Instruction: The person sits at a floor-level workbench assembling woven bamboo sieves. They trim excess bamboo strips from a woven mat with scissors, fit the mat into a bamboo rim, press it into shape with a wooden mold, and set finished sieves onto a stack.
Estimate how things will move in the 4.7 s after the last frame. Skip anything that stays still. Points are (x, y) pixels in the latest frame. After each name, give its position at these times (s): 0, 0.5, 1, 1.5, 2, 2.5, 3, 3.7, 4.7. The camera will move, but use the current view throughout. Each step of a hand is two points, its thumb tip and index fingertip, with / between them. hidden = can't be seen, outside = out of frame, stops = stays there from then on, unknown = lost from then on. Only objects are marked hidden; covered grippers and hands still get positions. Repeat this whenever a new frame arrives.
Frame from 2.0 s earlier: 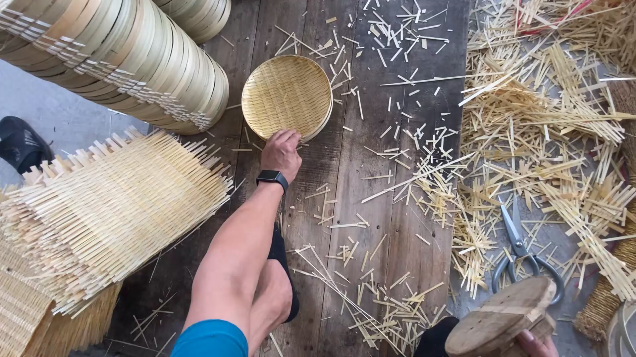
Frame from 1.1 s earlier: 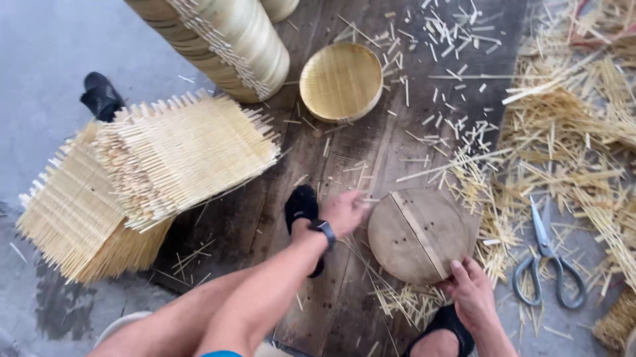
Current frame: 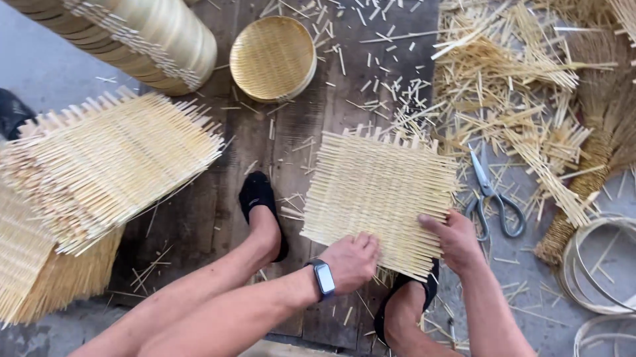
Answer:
woven bamboo mat: (380, 201) (380, 189) (383, 187) (381, 185) (390, 183) (387, 194) stops
thin bamboo rim: hidden hidden hidden hidden outside (597, 155) (469, 268) (429, 270) (397, 198)
left hand: (364, 264)/(371, 248) (334, 193)/(326, 185) (357, 201)/(344, 153) (371, 220)/(359, 167) (381, 224)/(374, 171) (424, 152)/(410, 157) (431, 187)/(450, 192) (429, 181)/(423, 213) (354, 179)/(351, 175)
right hand: (435, 214)/(422, 208) (417, 210)/(421, 201) (398, 208)/(404, 183) (408, 207)/(407, 187) (618, 283)/(624, 282) (604, 253)/(583, 231) (457, 203)/(463, 187) (443, 214)/(461, 203) (448, 205)/(451, 201)

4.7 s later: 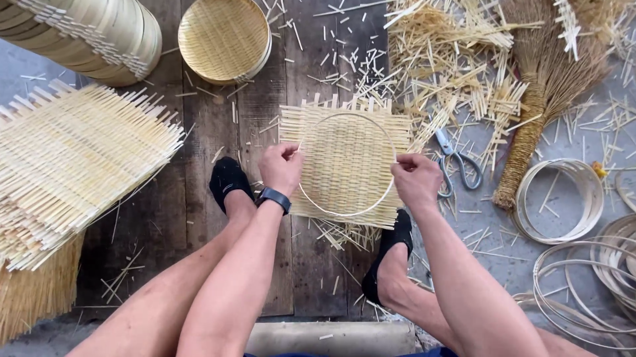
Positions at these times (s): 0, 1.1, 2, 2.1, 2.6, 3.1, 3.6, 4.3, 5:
round wooden mold: hidden hidden hidden hidden hidden hidden (357, 116) (341, 159) (338, 172)
large metal scissors: (449, 154) (449, 154) (449, 154) (449, 154) (449, 154) (449, 154) (449, 154) (429, 190) (387, 166)
woven bamboo mat: (345, 164) (345, 164) (336, 150) (334, 142) (328, 139) (327, 152) (356, 101) (356, 147) (351, 159)
thin bamboo rim: (347, 164) (329, 168) (339, 167) (336, 161) (329, 162) (329, 172) (351, 116) (341, 160) (337, 173)
left hand: (301, 150)/(297, 147) (287, 167)/(282, 163) (331, 123)/(332, 123) (326, 116)/(328, 117) (325, 120)/(323, 117) (324, 118)/(321, 131) (351, 122)/(346, 96) (360, 169)/(315, 134) (346, 185)/(333, 146)
right hand: (395, 164)/(396, 160) (374, 160)/(379, 154) (307, 214)/(305, 176) (306, 213)/(302, 178) (306, 202)/(305, 169) (344, 122)/(339, 128) (488, 133)/(489, 137) (426, 209)/(426, 206) (388, 182)/(411, 167)

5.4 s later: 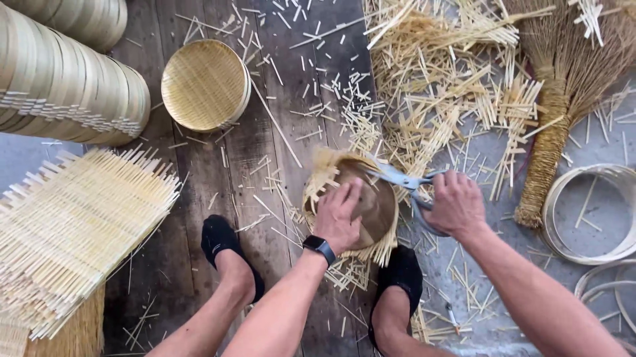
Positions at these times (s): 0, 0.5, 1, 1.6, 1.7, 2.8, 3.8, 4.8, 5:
large metal scissors: (410, 183) (405, 179) (404, 178) (411, 182) (410, 183) (405, 190) (413, 186) (413, 193) (409, 200)
left hand: (358, 216)/(354, 175) (349, 223)/(371, 188) (371, 224)/(370, 202) (359, 235)/(363, 223) (362, 235)/(363, 228) (356, 215)/(325, 185) (356, 222)/(331, 186) (347, 230)/(342, 190) (345, 232)/(346, 192)
right hand: (418, 196)/(442, 187) (421, 195)/(435, 180) (417, 190)/(432, 180) (433, 188)/(442, 185) (411, 192)/(435, 179) (420, 208)/(436, 193) (428, 213)/(443, 194) (433, 197)/(444, 203) (419, 194)/(430, 187)

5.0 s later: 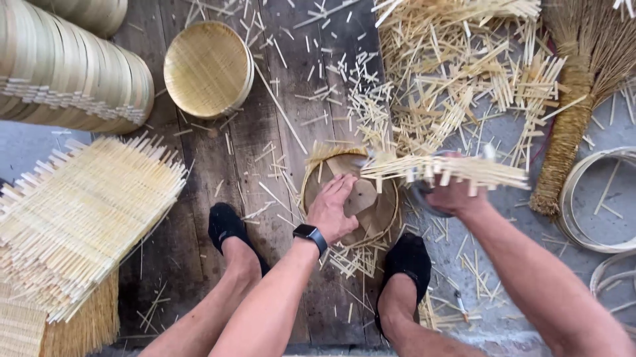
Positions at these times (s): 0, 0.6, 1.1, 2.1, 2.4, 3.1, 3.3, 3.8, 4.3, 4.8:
round wooden mold: (351, 197) (348, 198) (352, 203) (353, 201) (352, 202) (351, 203) (356, 207) (355, 209) (358, 212) (360, 212)
large metal scissors: (419, 185) (410, 182) (413, 175) (452, 187) (425, 197) (424, 183) (415, 179) (427, 182) (475, 159) (475, 159)
woven bamboo mat: (351, 196) (348, 198) (351, 203) (352, 201) (350, 204) (349, 205) (354, 209) (354, 210) (357, 212) (358, 212)
thin bamboo rim: (351, 197) (348, 198) (351, 203) (352, 201) (350, 204) (349, 205) (354, 209) (354, 210) (357, 212) (358, 212)
left hand: (354, 218)/(355, 178) (371, 222)/(362, 195) (372, 231)/(366, 200) (369, 221)/(356, 169) (369, 223)/(356, 170) (362, 218)/(347, 170) (362, 224)/(359, 175) (357, 226)/(374, 188) (358, 159)/(353, 164) (339, 156)/(330, 147)
right hand: (430, 179)/(442, 173) (423, 184)/(428, 186) (443, 184)/(442, 172) (433, 204)/(438, 213) (414, 222)/(423, 234) (439, 189)/(452, 186) (424, 188)/(446, 177) (447, 189)/(454, 182) (402, 200)/(407, 189) (402, 205)/(407, 200)

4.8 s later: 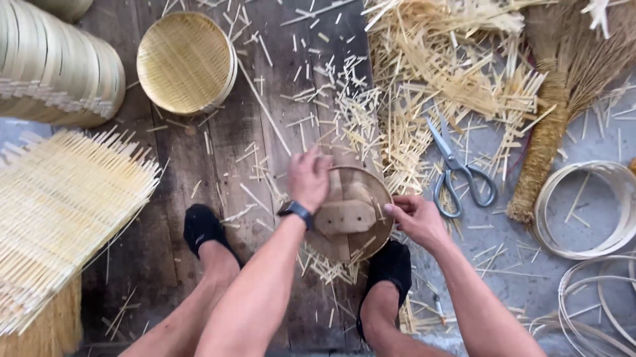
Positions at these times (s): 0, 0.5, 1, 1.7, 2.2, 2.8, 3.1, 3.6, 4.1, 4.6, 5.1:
round wooden mold: (346, 213) (351, 211) (352, 191) (351, 218) (449, 203) (444, 212) (445, 214) (332, 190) (342, 183) (333, 183) hidden
woven bamboo mat: (346, 213) (351, 211) (352, 191) (323, 200) (315, 202) (176, 45) (185, 48) (184, 43) stops
woven bamboo mat: (65, 218) (65, 218) (65, 218) (65, 218) (65, 218) (65, 218) (65, 218) (65, 218) (32, 210) outside (335, 213)
thin bamboo rim: (346, 213) (351, 211) (352, 191) (330, 200) (315, 202) (176, 45) (185, 48) (184, 43) stops
left hand: (327, 156)/(318, 147) (311, 198)/(304, 197) (330, 226)/(332, 224) (285, 182)/(304, 190) (357, 244)/(352, 221) (198, 102)/(204, 84) (208, 103)/(212, 88) (281, 185)/(283, 176) (77, 237)/(54, 222) outside (322, 302)/(330, 281)
right hand: (388, 207)/(392, 203) (396, 213)/(396, 211) (380, 221)/(378, 224) (362, 246)/(371, 206) (449, 224)/(468, 207) (448, 229)/(463, 213) (452, 234)/(466, 209) (396, 181)/(370, 179) (390, 212)/(381, 210) (390, 212)/(381, 211) (379, 220)/(379, 209)

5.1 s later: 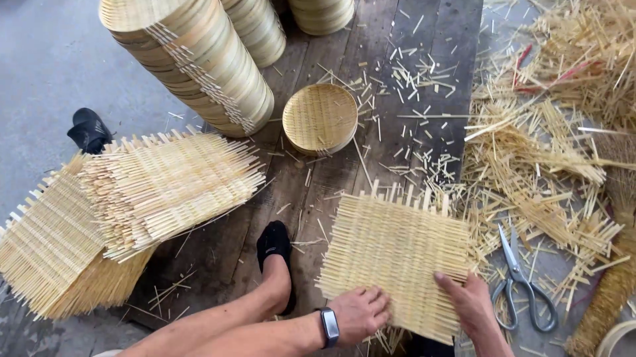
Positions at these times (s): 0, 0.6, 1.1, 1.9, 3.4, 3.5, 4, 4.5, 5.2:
woven bamboo mat: (397, 260) (399, 241) (393, 235) (406, 229) (406, 229) (406, 229) (406, 229) (406, 229) (407, 218)
thin bamboo rim: hidden hidden hidden (466, 245) (406, 235) (405, 232) (401, 235) (402, 233) (406, 232)
left hand: (376, 325)/(388, 308) (361, 231)/(356, 225) (361, 229)/(356, 221) (408, 189)/(419, 196) (364, 216)/(362, 211) (362, 214)/(361, 208) (358, 215)/(355, 213) (360, 214)/(356, 211) (408, 198)/(411, 188)
right hand: (439, 275)/(438, 269) (442, 253)/(446, 249) (570, 300)/(593, 305) (557, 297)/(530, 271) (452, 239)/(457, 227) (451, 240)/(456, 226) (446, 239)/(454, 233) (446, 236)/(453, 231) (367, 268)/(374, 232)

